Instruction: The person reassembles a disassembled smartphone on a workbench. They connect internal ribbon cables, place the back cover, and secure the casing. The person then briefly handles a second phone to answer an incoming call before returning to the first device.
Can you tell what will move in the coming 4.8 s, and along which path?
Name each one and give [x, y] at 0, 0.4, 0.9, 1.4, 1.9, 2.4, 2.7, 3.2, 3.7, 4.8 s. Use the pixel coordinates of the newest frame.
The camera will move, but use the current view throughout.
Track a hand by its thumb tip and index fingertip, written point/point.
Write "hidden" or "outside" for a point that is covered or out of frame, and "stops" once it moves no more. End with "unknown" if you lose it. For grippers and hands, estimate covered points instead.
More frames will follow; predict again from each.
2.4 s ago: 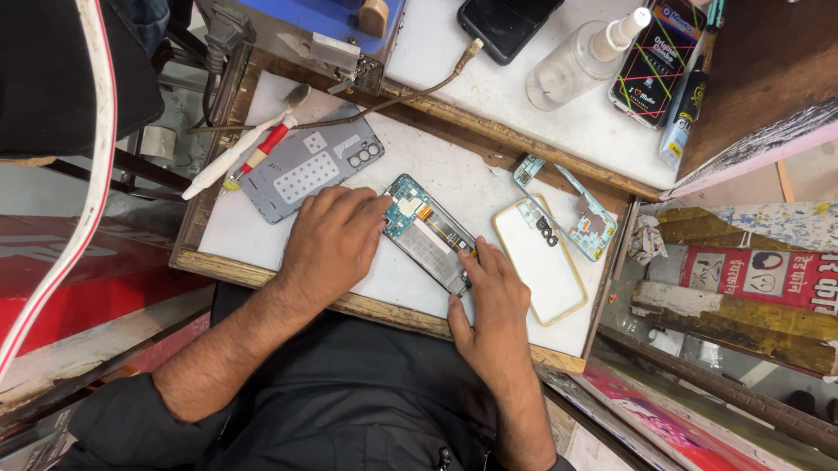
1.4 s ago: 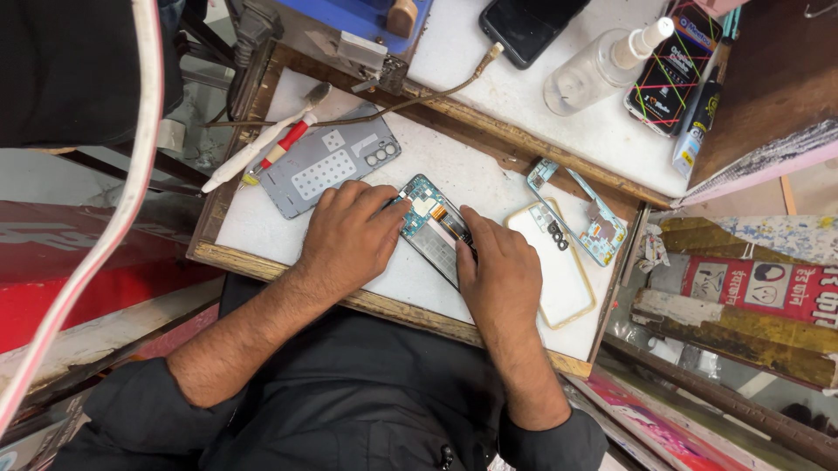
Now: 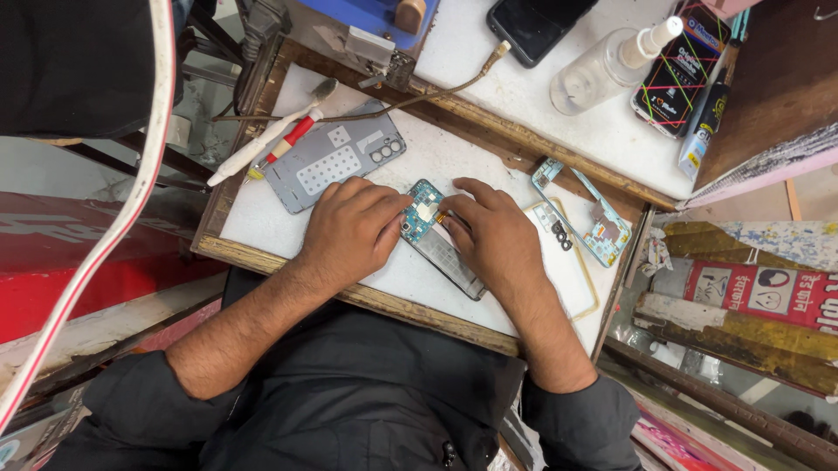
opened smartphone with exposed circuit board: [445, 239] [445, 239] [445, 239] [445, 239] [445, 239] [445, 239] [458, 248] [466, 244] [463, 242] [454, 242]
left hand: [399, 220]/[408, 200] [400, 218]/[407, 199] [399, 219]/[405, 200] [401, 224]/[410, 202] [398, 224]/[406, 201] [406, 234]/[412, 205] [460, 276]/[454, 219] [466, 276]/[457, 231] [463, 293]/[463, 260] [494, 305]/[523, 272]
right hand: [448, 223]/[446, 206] [444, 219]/[439, 209] [468, 229]/[467, 219] [449, 227]/[447, 215] [505, 249]/[513, 244] [509, 270]/[520, 259] [506, 270]/[513, 259] [514, 269]/[521, 255] [515, 268]/[521, 256] [513, 235]/[521, 222]

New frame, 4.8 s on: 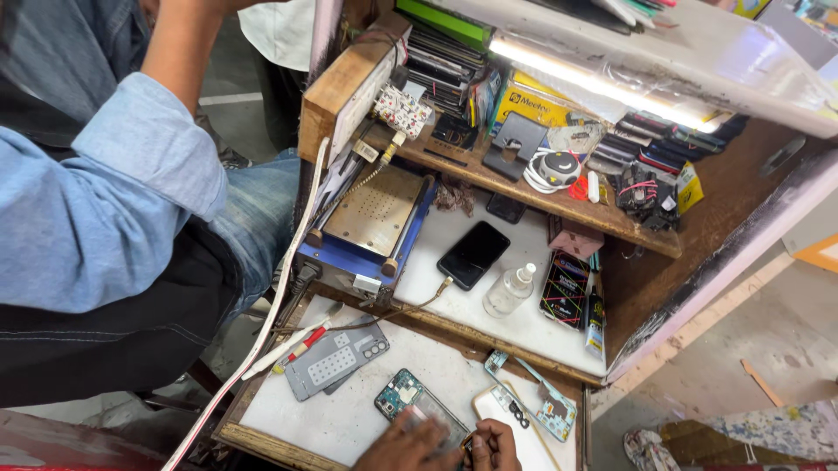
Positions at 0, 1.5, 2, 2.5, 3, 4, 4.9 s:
left hand: outside/[481, 444] [444, 464]/[453, 444] [406, 469]/[411, 456] outside/[445, 459] outside outside/[455, 465] [299, 353]/[294, 344]
right hand: [473, 417]/[478, 405] [471, 413]/[474, 406] [475, 446]/[474, 439] [480, 449]/[483, 440] [485, 444]/[486, 435] stops

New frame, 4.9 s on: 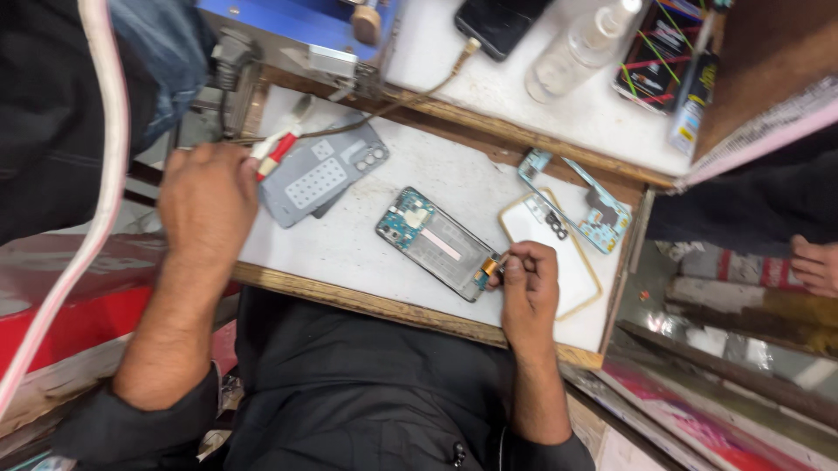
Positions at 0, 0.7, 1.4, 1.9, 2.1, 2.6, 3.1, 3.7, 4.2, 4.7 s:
white toothbrush: [266, 147] [400, 307] [410, 318] [416, 307] [405, 297] [397, 265] [410, 275] [414, 338] [399, 254] [403, 232]
left hand: [256, 166]/[244, 154] [384, 327]/[416, 289] [399, 344]/[431, 300] [411, 331]/[431, 298] [391, 317]/[423, 291] [390, 271]/[424, 265] [392, 285]/[427, 263] [414, 358]/[440, 320] [405, 286]/[411, 241] [397, 264]/[404, 220]
right hand: [511, 259]/[512, 249] [512, 259]/[513, 249] [508, 255]/[509, 246] [509, 257]/[508, 249] [510, 259]/[509, 251] [508, 258]/[507, 250] [510, 255]/[507, 248] [511, 259]/[509, 252] [472, 265]/[483, 239] [463, 312]/[464, 250]

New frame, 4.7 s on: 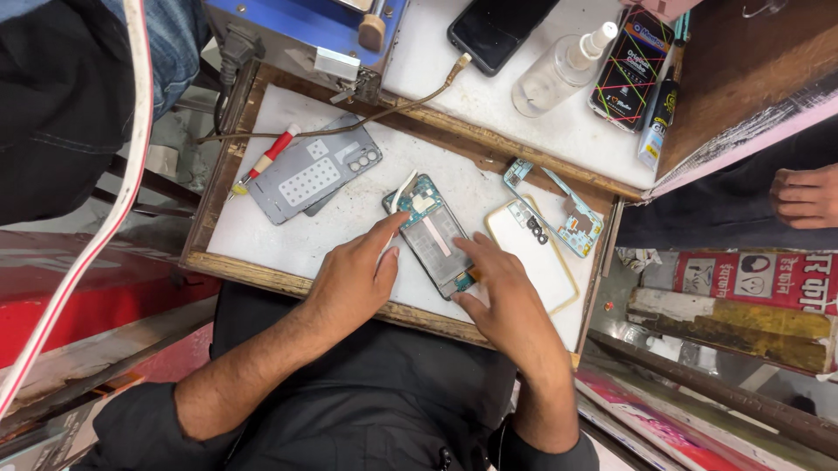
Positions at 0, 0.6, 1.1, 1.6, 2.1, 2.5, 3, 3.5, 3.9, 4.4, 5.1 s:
opened smartphone with exposed circuit board: [433, 235] [430, 237] [451, 214] [500, 189] [511, 195] [502, 189] [499, 191] [492, 191] stops
white toothbrush: [392, 229] [394, 253] [381, 239] [396, 258] [390, 238] [381, 230] [383, 240] [377, 235] [376, 231] [376, 228] [372, 224]
left hand: [393, 254]/[401, 212] [401, 273]/[403, 220] [388, 256]/[385, 202] [377, 275]/[421, 236] [366, 255]/[410, 223] [361, 247]/[392, 219] [367, 255]/[385, 228] [370, 248]/[386, 225] [370, 242]/[386, 221] [366, 238]/[384, 220] [366, 233]/[376, 214]
right hand: [455, 301]/[458, 241] [434, 303]/[454, 246] [448, 274]/[494, 224] [471, 250]/[508, 218] [475, 249]/[511, 218] [474, 248]/[505, 216] [467, 249]/[502, 219] [466, 249]/[498, 221] [467, 251]/[498, 224] [468, 255]/[497, 230] [474, 249]/[501, 223]

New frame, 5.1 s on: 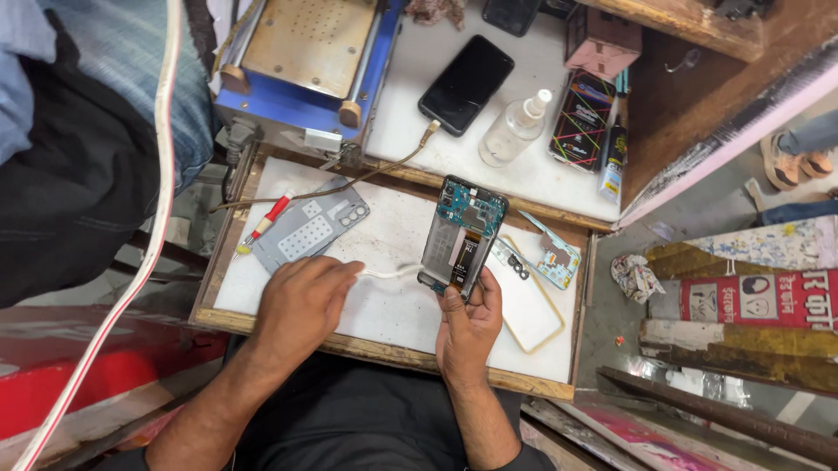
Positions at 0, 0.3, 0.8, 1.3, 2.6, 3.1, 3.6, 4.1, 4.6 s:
opened smartphone with exposed circuit board: [462, 238] [467, 239] [462, 230] [466, 235] [417, 261] [391, 275] stops
white toothbrush: [357, 272] [369, 275] [376, 273] [354, 286] [266, 206] stops
left hand: [350, 280]/[358, 263] [364, 285]/[370, 270] [374, 284]/[377, 266] [345, 300]/[351, 284] [390, 278]/[386, 231] [380, 260]/[392, 212] [392, 307]/[399, 279] [393, 297]/[401, 280] [400, 294]/[406, 275]
right hand: [452, 289]/[476, 263] [454, 291]/[479, 263] [454, 283]/[474, 252] [458, 288]/[482, 256] [433, 307]/[459, 263] [441, 313]/[451, 280] [437, 308]/[432, 280] [428, 308]/[423, 276] [429, 309]/[417, 278]

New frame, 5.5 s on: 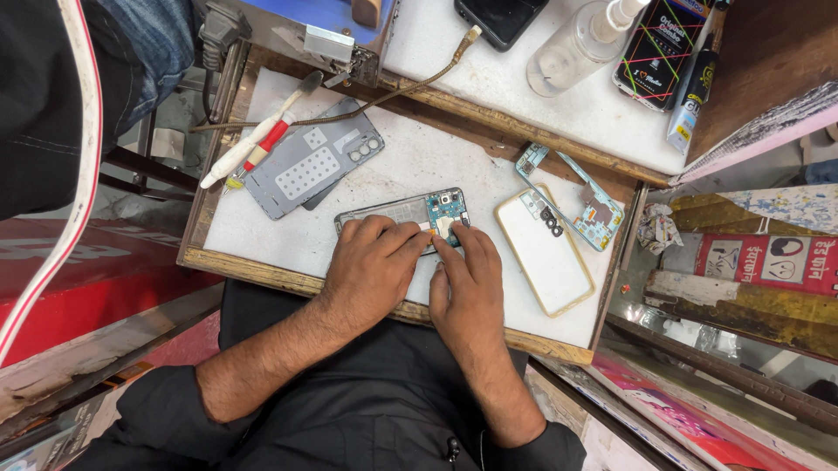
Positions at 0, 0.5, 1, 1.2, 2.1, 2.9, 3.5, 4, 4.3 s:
opened smartphone with exposed circuit board: [402, 226] [400, 225] [400, 229] [399, 232] [425, 241] [422, 247] [411, 258] stops
light blue phone midframe: [574, 194] [574, 194] [574, 194] [574, 194] [574, 194] [574, 211] [493, 179] [425, 208] [434, 221]
left hand: [414, 256]/[425, 233] [411, 258]/[421, 234] [389, 277]/[395, 227] [387, 279]/[402, 222] [391, 275]/[408, 211] [392, 280]/[403, 220] [375, 293]/[396, 241] [396, 267]/[408, 238] [431, 254]/[449, 229]
right hand: [444, 271]/[438, 238] [432, 262]/[435, 229] [433, 266]/[437, 233] [445, 270]/[448, 240] [487, 273]/[483, 259] [618, 258]/[654, 234] [531, 247]/[537, 231] [478, 239]/[490, 213] [491, 256]/[502, 234]

